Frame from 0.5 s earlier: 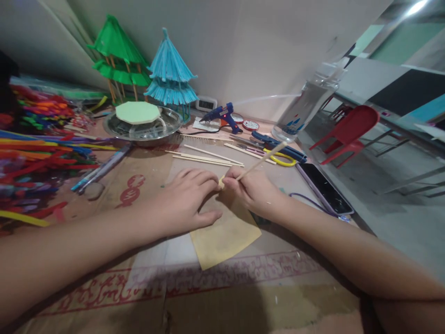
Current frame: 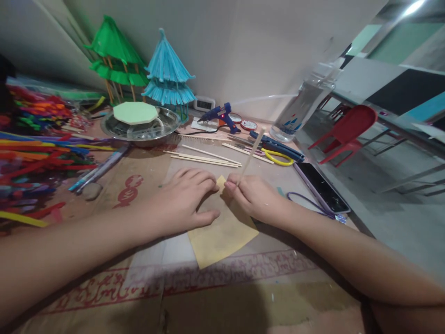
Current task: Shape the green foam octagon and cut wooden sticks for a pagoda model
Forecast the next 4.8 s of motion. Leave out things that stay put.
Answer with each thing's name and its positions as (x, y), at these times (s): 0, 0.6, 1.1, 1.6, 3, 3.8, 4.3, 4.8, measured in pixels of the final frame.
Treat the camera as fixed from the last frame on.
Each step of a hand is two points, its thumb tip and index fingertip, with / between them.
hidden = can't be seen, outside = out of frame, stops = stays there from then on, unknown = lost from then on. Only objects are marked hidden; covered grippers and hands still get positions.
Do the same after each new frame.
thin wooden stick: (245, 168) (239, 166) (249, 176) (239, 178) (267, 138) (248, 168) (243, 169) (239, 167)
left hand: (217, 212)/(216, 194) (216, 212)/(215, 193) (217, 211)/(216, 194) (216, 212)/(214, 193) (219, 193)/(219, 195) (216, 211)/(219, 190) stops
right hand: (222, 182)/(227, 194) (220, 183)/(224, 193) (221, 190)/(225, 202) (222, 187)/(228, 196) (264, 149)/(253, 173) (223, 189)/(227, 194) (224, 191)/(227, 197) (222, 193)/(226, 200)

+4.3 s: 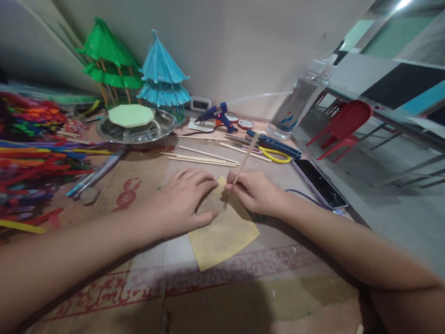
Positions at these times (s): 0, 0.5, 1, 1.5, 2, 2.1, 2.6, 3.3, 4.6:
thin wooden stick: (241, 168) (237, 167) (237, 171) (240, 175) (242, 173) (237, 174) (243, 163) (238, 165) (362, 50)
left hand: (216, 211)/(218, 189) (216, 211)/(218, 192) (216, 210)/(218, 191) (216, 211)/(218, 190) (216, 211)/(218, 190) (216, 211)/(218, 190) (219, 195)/(221, 197) (219, 197)/(223, 203) (217, 199)/(220, 200)
right hand: (223, 191)/(226, 197) (221, 193)/(225, 200) (221, 189)/(223, 197) (223, 187)/(224, 194) (222, 189)/(223, 197) (221, 188)/(223, 195) (236, 166)/(235, 176) (230, 171)/(229, 179) (305, 126)/(285, 150)

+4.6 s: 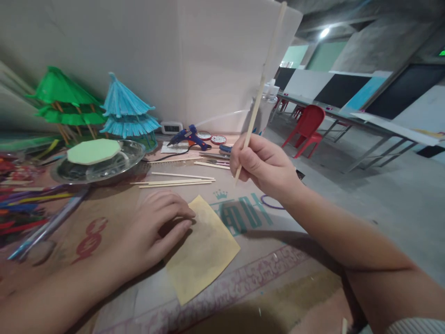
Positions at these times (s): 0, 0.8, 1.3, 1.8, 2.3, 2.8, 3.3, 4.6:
thin wooden stick: (260, 93) (227, 197) (217, 191) (196, 207) (213, 146) (178, 135) (124, 130) hidden
scissors with yellow and red handles: (226, 157) (226, 157) (226, 157) (226, 157) (226, 157) (235, 152) (206, 159) (240, 189)
left hand: (190, 223)/(194, 222) (195, 241)/(191, 226) (195, 241)/(191, 224) (182, 221)/(200, 202) (195, 152)/(211, 166) (181, 141)/(195, 164) (178, 130)/(177, 130) unknown
right hand: (238, 150)/(236, 168) (205, 220)/(205, 228) (208, 213)/(208, 221) (189, 225)/(205, 230) (248, 168)/(247, 164) (245, 158)/(246, 156) (238, 172)/(244, 176) (216, 226)/(214, 178)

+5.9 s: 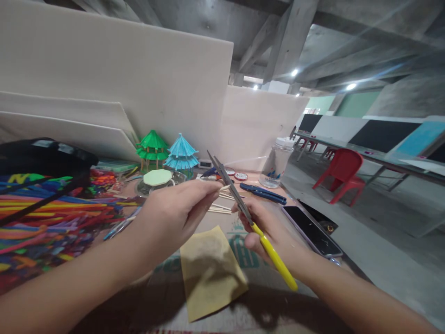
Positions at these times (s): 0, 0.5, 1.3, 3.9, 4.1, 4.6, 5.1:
thin wooden stick: (212, 193) (213, 193) (208, 187) (210, 190) (204, 202) (206, 202) (241, 210)
scissors with yellow and red handles: (250, 222) (248, 223) (256, 218) hidden (252, 198) (261, 198) (260, 195)
left hand: (212, 196)/(219, 190) (213, 197)/(220, 193) (210, 188)/(218, 188) (209, 193)/(217, 188) (207, 183)/(208, 186) (211, 183)/(209, 185) (220, 184)/(214, 191)
right hand: (242, 240)/(231, 213) (234, 233)/(234, 220) (236, 235)/(234, 211) unknown

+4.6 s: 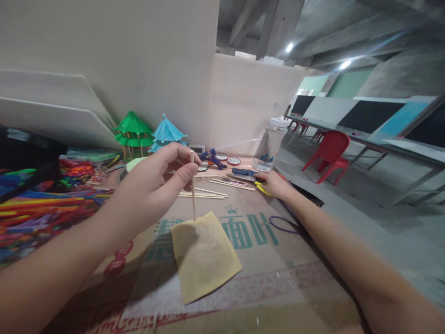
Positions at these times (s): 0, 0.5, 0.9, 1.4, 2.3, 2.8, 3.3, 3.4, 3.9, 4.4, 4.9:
thin wooden stick: (193, 188) (233, 194) (252, 192) (228, 234) (229, 237) (225, 220) (229, 231) (225, 221) (229, 234) (230, 211) (225, 199)
left hand: (197, 166)/(196, 170) (210, 168)/(203, 176) (210, 232)/(207, 215) (204, 254)/(209, 233) (204, 266)/(208, 228) (204, 265)/(207, 228) (204, 265)/(207, 228) (204, 264)/(207, 228) (204, 263)/(207, 228) (203, 262)/(206, 227) (202, 255)/(206, 231)
right hand: (258, 184)/(254, 178) (231, 195)/(233, 163) (239, 195)/(234, 210) (211, 245)/(213, 256) (208, 243)/(210, 252) (209, 238)/(211, 249) (210, 245)/(211, 255) (210, 241)/(211, 253) (210, 248)/(211, 258) (213, 224)/(216, 235) (219, 198)/(222, 207)

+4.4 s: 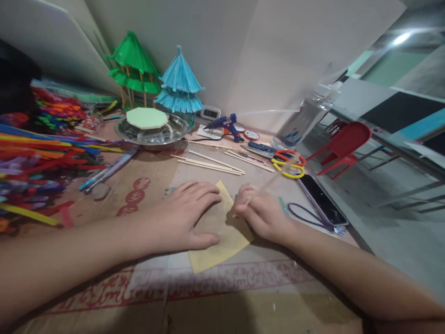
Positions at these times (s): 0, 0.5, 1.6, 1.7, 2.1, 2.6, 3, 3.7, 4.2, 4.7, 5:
thin wooden stick: (259, 192) (252, 176) (246, 182) (247, 183) (253, 173) (257, 167) (255, 167) (255, 192) (251, 188) (240, 187) (244, 190)
left hand: (217, 239)/(220, 203) (216, 232)/(220, 207) (220, 205)/(221, 210) (220, 206)/(221, 210) (220, 208)/(222, 213) (220, 210)/(222, 212) (218, 225)/(221, 208) (215, 233)/(218, 208) stops
right hand: (237, 203)/(236, 215) (246, 174)/(246, 185) (237, 193)/(235, 194) (238, 193)/(235, 195) (242, 188)/(237, 192) (248, 184)/(242, 195) (236, 198)/(235, 206) (233, 209)/(229, 214) (234, 206)/(230, 211) (232, 207)/(229, 210) (232, 210)/(228, 214)

